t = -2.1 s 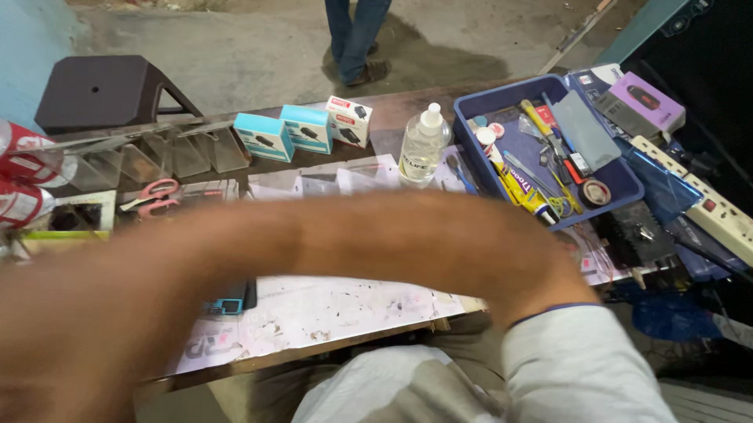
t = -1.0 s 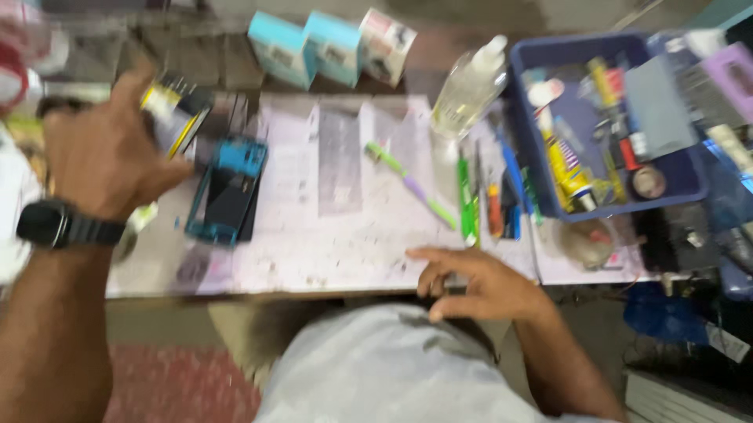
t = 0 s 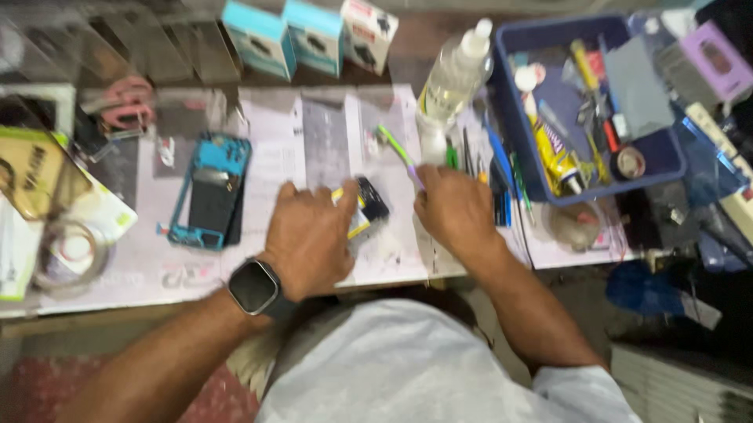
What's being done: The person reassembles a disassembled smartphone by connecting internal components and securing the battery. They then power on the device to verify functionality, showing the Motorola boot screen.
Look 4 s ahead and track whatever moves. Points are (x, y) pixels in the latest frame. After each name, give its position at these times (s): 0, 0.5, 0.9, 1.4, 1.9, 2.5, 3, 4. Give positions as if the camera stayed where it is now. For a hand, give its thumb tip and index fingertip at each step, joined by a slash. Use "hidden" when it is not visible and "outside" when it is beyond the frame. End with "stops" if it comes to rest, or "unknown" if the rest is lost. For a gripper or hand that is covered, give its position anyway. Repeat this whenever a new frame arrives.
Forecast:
opened smartphone with yellow-edged battery: (347, 211) (373, 189) (369, 222) (372, 217) (349, 214) (346, 219) (330, 202) (371, 246)
left hand: (342, 251)/(346, 187) (360, 210)/(363, 181) (346, 245)/(371, 187) (336, 237)/(377, 184) (266, 225)/(235, 186) (302, 242)/(315, 204) (332, 224)/(340, 207) (280, 192)/(328, 189)
right hand: (419, 194)/(420, 174) (246, 335)/(133, 256) (377, 269)/(371, 176) (387, 251)/(397, 172) (379, 256)/(408, 186) (379, 265)/(409, 195) (374, 254)/(390, 197) (426, 230)/(409, 217)

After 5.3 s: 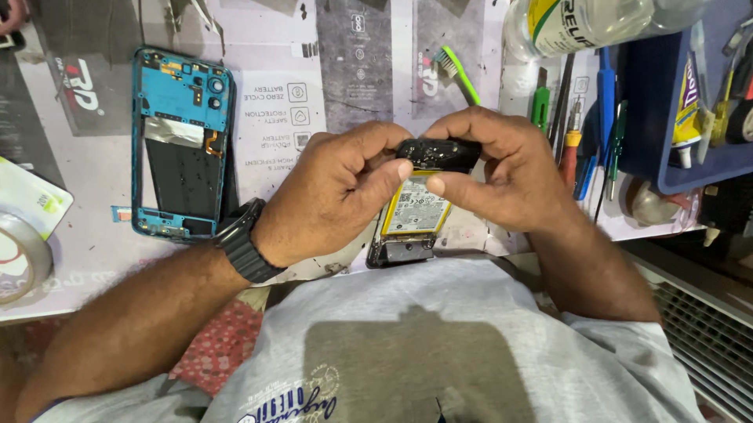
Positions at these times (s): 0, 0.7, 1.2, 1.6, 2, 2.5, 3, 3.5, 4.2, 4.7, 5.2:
opened smartphone with yellow-edged battery: (418, 200) (411, 204) (408, 206) stops
left hand: (406, 166)/(413, 158) (398, 172)/(404, 162) (388, 169)/(404, 161) (392, 178)/(396, 172) (392, 178)/(391, 175) (392, 178)/(387, 176) (393, 180)/(386, 177) (395, 180)/(386, 177) (398, 181)/(390, 177) (391, 178)/(390, 172) (396, 175)/(386, 174)
right hand: (434, 183)/(429, 147) (419, 173)/(422, 151) (417, 171)/(424, 154) (413, 173)/(422, 156) (410, 179)/(424, 160) (412, 177)/(424, 160) (417, 178)/(423, 160) (411, 179)/(423, 163) (411, 180)/(424, 162) (430, 181)/(424, 164) (419, 183)/(415, 156)

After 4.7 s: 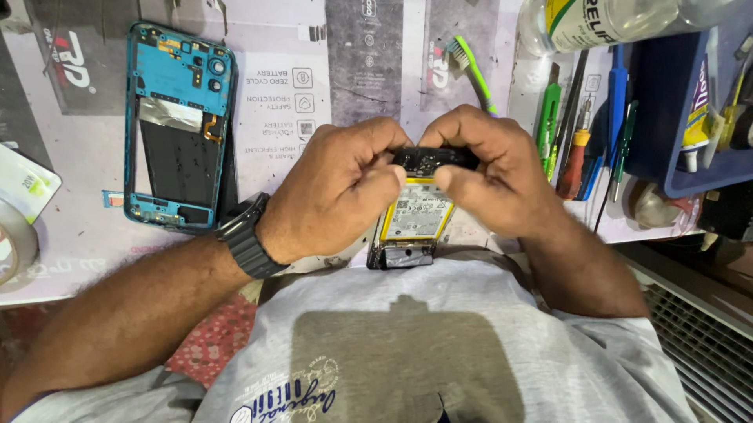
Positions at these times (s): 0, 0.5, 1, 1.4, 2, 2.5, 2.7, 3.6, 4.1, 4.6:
opened smartphone with yellow-edged battery: (416, 204) (413, 204) (416, 206) (419, 204) (415, 206) (415, 208) (416, 207) (437, 173) (440, 208) (436, 174)
left hand: (399, 173)/(398, 167) (404, 170)/(393, 168) (401, 172)/(393, 165) (396, 168)/(395, 163) (400, 169)/(390, 167) (402, 170)/(389, 168) (404, 171)/(392, 166) (389, 155)/(389, 130) (402, 225)/(409, 206) (405, 184)/(417, 140)
right hand: (438, 177)/(433, 159) (427, 178)/(424, 150) (419, 173)/(426, 152) (430, 174)/(429, 149) (428, 174)/(425, 153) (416, 171)/(429, 155) (426, 180)/(425, 154) (442, 207)/(449, 170) (526, 216)/(468, 114) (442, 192)/(437, 117)

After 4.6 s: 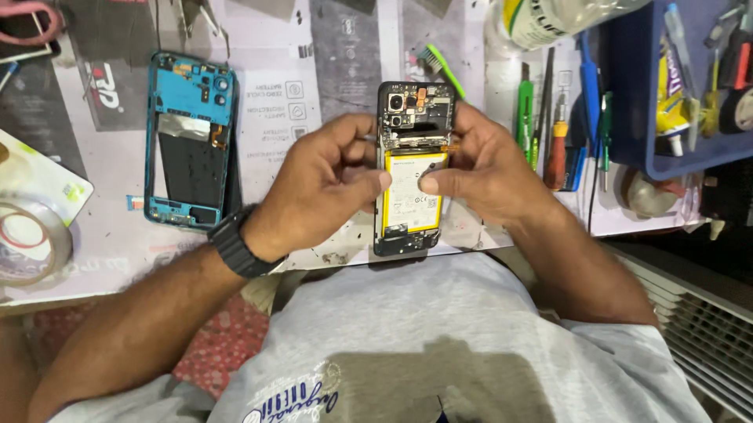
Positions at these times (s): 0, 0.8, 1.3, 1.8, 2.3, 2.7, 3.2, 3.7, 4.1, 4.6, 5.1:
opened smartphone with yellow-edged battery: (414, 168) (407, 169) (403, 173) (400, 179) (398, 183) (395, 184) stops
left hand: (384, 179)/(393, 138) (380, 173)/(394, 132) (378, 163)/(394, 136) (377, 166)/(390, 130) (378, 167)/(383, 146) (381, 171)/(385, 139) (381, 170)/(385, 142) (379, 172)/(384, 133) (378, 176)/(381, 132) (381, 178)/(378, 137) (383, 176)/(374, 136)
right hand: (420, 184)/(412, 116) (420, 157)/(423, 86) (416, 157)/(420, 87) (403, 164)/(415, 89) (404, 165)/(412, 102) (400, 168)/(408, 108) (396, 174)/(402, 112) (398, 176)/(403, 114) (402, 175)/(403, 116) (396, 177)/(403, 120) (393, 179)/(401, 119)

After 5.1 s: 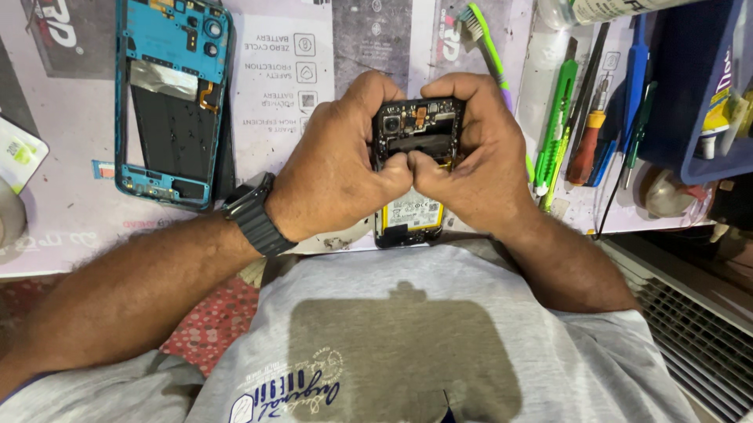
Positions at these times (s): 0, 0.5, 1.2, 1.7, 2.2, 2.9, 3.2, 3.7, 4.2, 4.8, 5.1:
left hand: (406, 156)/(401, 108) (388, 153)/(403, 102) (395, 140)/(401, 113) (400, 148)/(405, 110) (402, 151)/(399, 121) (402, 152)/(398, 118) (404, 153)/(398, 121) (404, 156)/(396, 123) (404, 155)/(394, 120) (405, 162)/(397, 122) (410, 162)/(397, 122)
right hand: (413, 158)/(432, 90) (429, 160)/(446, 85) (422, 185)/(426, 151) (418, 188)/(418, 154) (431, 160)/(463, 107) (423, 151)/(453, 100) (424, 152)/(452, 99) (420, 154)/(448, 101) (419, 157)/(443, 101) (417, 164)/(440, 103) (415, 166)/(437, 105)

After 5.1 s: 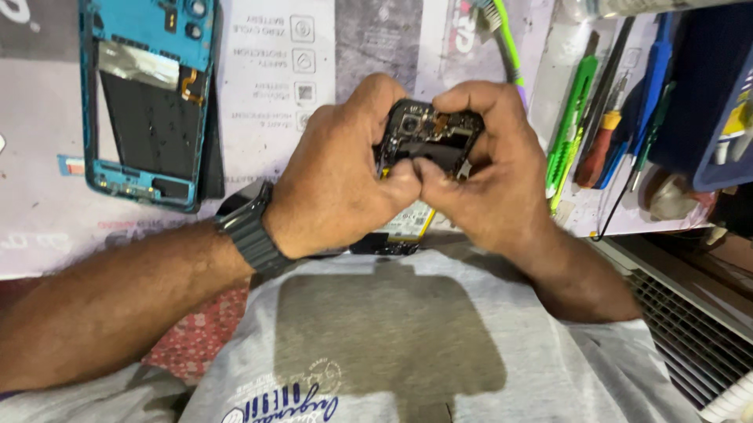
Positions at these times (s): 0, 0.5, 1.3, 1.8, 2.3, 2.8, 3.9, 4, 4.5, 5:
left hand: (415, 160)/(403, 116) (407, 161)/(409, 109) (404, 164)/(414, 110) (403, 149)/(402, 85) (410, 156)/(412, 75) (415, 154)/(410, 76) (418, 163)/(409, 73) (418, 163)/(409, 71) (420, 160)/(408, 70) (416, 163)/(409, 59)
right hand: (419, 163)/(447, 98) (445, 167)/(452, 105) (415, 164)/(450, 97) (439, 179)/(451, 80) (433, 164)/(453, 88) (430, 161)/(443, 90) (422, 168)/(436, 94) (422, 167)/(436, 95) (423, 166)/(438, 95) (416, 171)/(431, 97)

